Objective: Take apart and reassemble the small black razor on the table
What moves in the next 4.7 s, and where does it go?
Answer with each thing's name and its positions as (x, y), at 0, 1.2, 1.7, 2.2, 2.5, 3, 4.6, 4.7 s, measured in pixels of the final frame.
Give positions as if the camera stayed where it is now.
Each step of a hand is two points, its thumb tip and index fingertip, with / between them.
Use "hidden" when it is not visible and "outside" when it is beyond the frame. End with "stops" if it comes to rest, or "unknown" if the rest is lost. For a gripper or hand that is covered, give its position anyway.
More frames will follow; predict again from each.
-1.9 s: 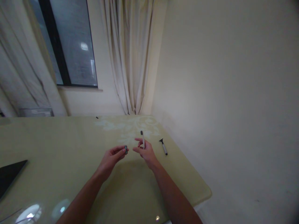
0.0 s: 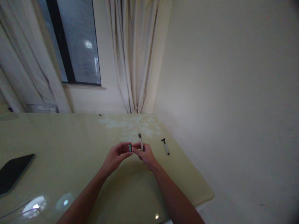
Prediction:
white toothbrush with dark bristles: (142, 145) (135, 151) (136, 149) (137, 148) (138, 148) (135, 152) stops
right hand: (131, 148)/(131, 147) (134, 150)/(134, 156) (135, 148)/(135, 155) (135, 148)/(136, 155) (135, 148)/(134, 154) (133, 150)/(133, 157) (135, 148)/(134, 155) (135, 149)/(134, 153)

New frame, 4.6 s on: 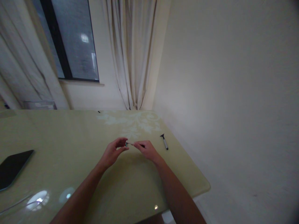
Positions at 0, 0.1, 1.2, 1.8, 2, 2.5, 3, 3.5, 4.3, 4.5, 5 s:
right hand: (134, 144)/(134, 150) (135, 144)/(133, 149) (133, 144)/(134, 146) (137, 140)/(133, 145) (134, 144)/(130, 148) (135, 142)/(130, 145) (131, 144)/(131, 147) (132, 146)/(132, 148) (135, 142)/(132, 144) stops

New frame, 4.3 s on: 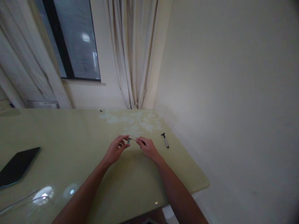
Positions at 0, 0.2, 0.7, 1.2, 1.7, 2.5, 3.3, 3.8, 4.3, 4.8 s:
white toothbrush with dark bristles: (137, 141) (136, 144) (137, 142) (135, 145) (136, 145) (135, 145) (167, 127) (171, 137) (166, 135) (161, 136)
green and black razor cartridge: (128, 141) (127, 141) (128, 141) (126, 141) (127, 141) (127, 140) (134, 144) (154, 139) (153, 141) (151, 141)
black and silver razor handle: (166, 141) (166, 141) (166, 141) (166, 141) (166, 141) (166, 141) (166, 141) (166, 141) (165, 141) (158, 139)
green and black razor cartridge: (163, 134) (163, 134) (163, 134) (163, 134) (163, 134) (163, 134) (163, 134) (163, 134) (162, 134) (156, 133)
left hand: (129, 144)/(130, 137) (129, 143)/(129, 137) (129, 144)/(129, 138) (128, 144)/(129, 138) (128, 144)/(129, 138) (129, 143)/(129, 138) (135, 148)/(134, 142) (155, 140)/(153, 137) (154, 143)/(152, 140) (152, 142)/(150, 139)
right hand: (136, 141)/(134, 142) (135, 142)/(133, 146) (136, 142)/(133, 144) (134, 144)/(132, 148) (134, 144)/(133, 148) (134, 144)/(132, 148) (166, 126)/(163, 128) (170, 139)/(170, 136) (165, 138)/(166, 140) (159, 137)/(159, 139)

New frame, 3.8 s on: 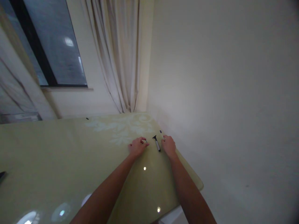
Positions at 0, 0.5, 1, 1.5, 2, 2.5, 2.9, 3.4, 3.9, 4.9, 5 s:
white toothbrush with dark bristles: (164, 138) (159, 136) (154, 138) (157, 138) stops
black and silver razor handle: (157, 144) (157, 144) (151, 142) stops
green and black razor cartridge: (154, 136) (154, 136) (148, 136) stops
left hand: (148, 143)/(145, 140) (146, 146)/(145, 143) (145, 146)/(143, 143) (144, 144)/(142, 140) (144, 144)/(143, 140) (144, 144)/(143, 141) (144, 144)/(143, 140) (144, 144)/(142, 140) (144, 144)/(142, 140) (134, 157)/(135, 153) (134, 156)/(134, 153)
right hand: (163, 140)/(163, 137) (158, 140)/(159, 141) (151, 140)/(152, 142) (157, 140)/(156, 141) (151, 142)/(153, 144) (150, 141)/(153, 144) (150, 141)/(153, 144) (150, 141)/(153, 144) (151, 141)/(154, 144) (160, 140)/(159, 139) (160, 140)/(159, 139)

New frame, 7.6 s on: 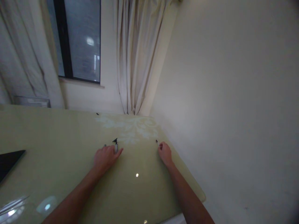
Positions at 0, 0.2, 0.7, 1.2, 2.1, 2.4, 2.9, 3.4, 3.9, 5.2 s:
white toothbrush with dark bristles: (158, 145) (137, 144) (124, 149) (124, 149) (124, 149) (125, 148) (122, 147) (124, 148) (129, 143) (129, 143)
black and silver razor handle: (116, 147) (116, 147) (111, 148) (109, 148) (111, 147) (111, 147) (111, 147) (111, 147) (111, 148) (133, 154)
green and black razor cartridge: (115, 140) (115, 139) (111, 139) (111, 139) (113, 139) (113, 139) (113, 139) (113, 139) (112, 139) (127, 149)
left hand: (121, 148)/(113, 155) (117, 151)/(113, 156) (109, 146)/(104, 154) (113, 149)/(106, 156) (126, 153)/(119, 157) (122, 155)/(118, 159) (120, 154)/(116, 159) (120, 154)/(118, 157) (113, 149)/(109, 153) (127, 153)/(127, 147)
right hand: (160, 148)/(158, 147) (140, 148)/(138, 146) (136, 143)/(137, 145) (134, 151)/(135, 153) (137, 147)/(136, 150) (134, 150)/(134, 152) (132, 151)/(133, 154) (132, 151)/(133, 153) (132, 151)/(133, 153) (130, 149)/(131, 160)

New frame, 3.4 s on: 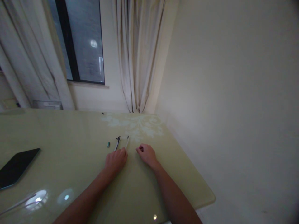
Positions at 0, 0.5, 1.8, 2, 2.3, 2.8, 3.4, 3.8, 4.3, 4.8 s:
green and black razor cartridge: (108, 144) (108, 144) (108, 144) (108, 144) (108, 144) (108, 144) (108, 144) (109, 144) (118, 145) (130, 148)
black and silver razor handle: (117, 145) (117, 146) (137, 152) (136, 152) (145, 145) (163, 139) (159, 142) (148, 144) (147, 143) (138, 150)
green and black razor cartridge: (118, 138) (117, 138) (130, 147) (129, 147) (128, 148) (155, 144) (157, 143) stops
left hand: (126, 152)/(124, 154) (118, 147)/(115, 150) (131, 151)/(132, 145) (130, 151)/(131, 145) (130, 151)/(128, 146) (155, 148)/(152, 144) (138, 149)/(137, 143) (110, 146)/(109, 141) (120, 146)/(118, 144) (133, 151)/(130, 145)
right hand: (137, 149)/(138, 151) (137, 149)/(138, 151) (134, 147)/(135, 158) (133, 147)/(136, 157) (145, 136)/(145, 148) (165, 129)/(162, 139) (160, 131)/(157, 140) (143, 141)/(145, 149) (142, 140)/(143, 151) (131, 149)/(132, 153)

